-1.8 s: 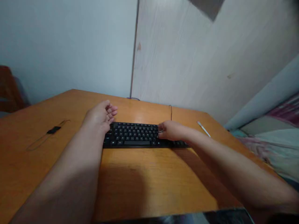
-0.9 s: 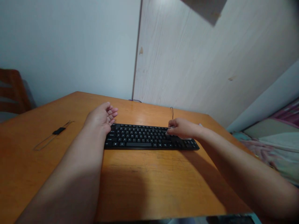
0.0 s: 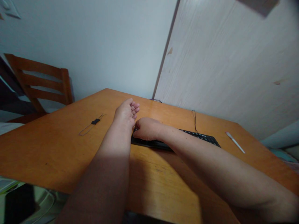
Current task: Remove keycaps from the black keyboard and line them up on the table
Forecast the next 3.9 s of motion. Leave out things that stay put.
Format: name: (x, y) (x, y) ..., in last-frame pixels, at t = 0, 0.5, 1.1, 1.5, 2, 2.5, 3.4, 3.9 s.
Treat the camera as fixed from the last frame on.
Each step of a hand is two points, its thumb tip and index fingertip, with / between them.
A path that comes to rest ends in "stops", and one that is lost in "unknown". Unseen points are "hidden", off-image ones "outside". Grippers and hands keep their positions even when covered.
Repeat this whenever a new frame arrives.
white cleaning wipe: hidden hidden hidden (171, 137) (183, 139) (192, 142) (179, 137) (138, 134)
left hand: (132, 100)/(134, 104) (134, 100)/(136, 104) (137, 101)/(138, 105) (139, 102)/(140, 106) (140, 102)/(141, 106) (140, 103)/(140, 107) (136, 102)/(138, 106) (132, 100)/(134, 105)
right hand: (135, 134)/(136, 133) (144, 138)/(146, 135) (161, 140)/(162, 139) (171, 142)/(172, 142) (183, 145)/(183, 144) (193, 146)/(193, 146) (177, 142)/(179, 141) (137, 138)/(138, 138)

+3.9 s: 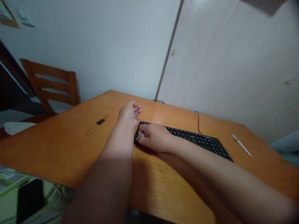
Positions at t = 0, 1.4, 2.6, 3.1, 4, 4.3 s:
black keyboard: (178, 138) (178, 138) (186, 139) (183, 138) stops
white cleaning wipe: (141, 134) (175, 148) (197, 153) (209, 142) (206, 152) (215, 141)
left hand: (135, 101)/(137, 106) (153, 106)/(152, 109) (181, 149)/(175, 128) (179, 151)/(174, 125) stops
right hand: (140, 138)/(141, 138) (178, 150)/(178, 150) (200, 155)/(199, 156) (208, 143)/(207, 144) (209, 156)/(207, 158) (214, 144)/(210, 145)

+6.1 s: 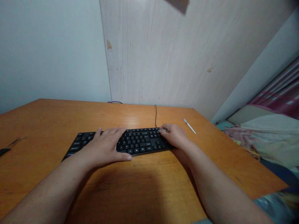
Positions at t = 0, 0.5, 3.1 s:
black keyboard: (128, 142) (128, 142) (134, 140)
white cleaning wipe: (163, 130) (166, 138) (208, 141)
left hand: (128, 156)/(126, 128) (129, 156)/(126, 129) (47, 128)/(80, 128)
right hand: (161, 132)/(161, 132) (167, 142)/(167, 144) unknown

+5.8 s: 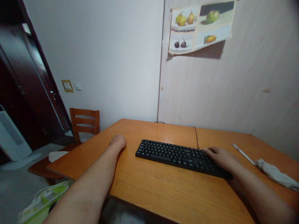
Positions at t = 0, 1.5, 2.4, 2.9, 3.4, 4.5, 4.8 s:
wire keycap puller with black handle: hidden (148, 134) (153, 130) (150, 123) (148, 122) (145, 129) (144, 130)
left hand: (124, 141)/(122, 140) (146, 127)/(144, 129) (150, 129)/(150, 130) (148, 127)/(148, 129) (136, 123)/(140, 126) (139, 125)/(148, 130) (139, 125)/(149, 130)

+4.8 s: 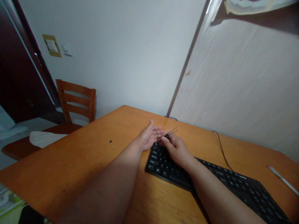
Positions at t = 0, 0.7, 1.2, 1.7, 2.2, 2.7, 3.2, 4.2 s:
right hand: (163, 138)/(161, 139) (160, 141)/(159, 139) (160, 141)/(158, 139) (159, 139)/(158, 139) (158, 140)/(158, 139) (158, 142)/(157, 139) (157, 142)/(157, 139) (157, 143)/(158, 145)

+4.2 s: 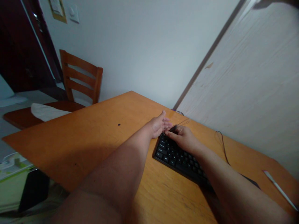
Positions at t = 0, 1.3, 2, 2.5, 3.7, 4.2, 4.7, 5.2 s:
wire keycap puller with black handle: (173, 128) (173, 127) (182, 122) (182, 119) (175, 122) (174, 119) (165, 114) (161, 116)
black keycap: hidden hidden (169, 130) (169, 126) (170, 120) (168, 119) (161, 117) (158, 119)
left hand: (164, 111)/(171, 120) (167, 114)/(171, 122) (170, 118)/(173, 123) (174, 122)/(172, 124) (168, 121)/(169, 119) (161, 110)/(162, 113) (146, 104)/(154, 108) (145, 104)/(153, 108)
right hand: (166, 133)/(166, 135) (166, 131)/(166, 133) (174, 124)/(173, 127) (175, 121)/(173, 124) (170, 123)/(169, 121) (168, 120)/(168, 120) (161, 117)/(161, 118) (158, 119)/(158, 120)

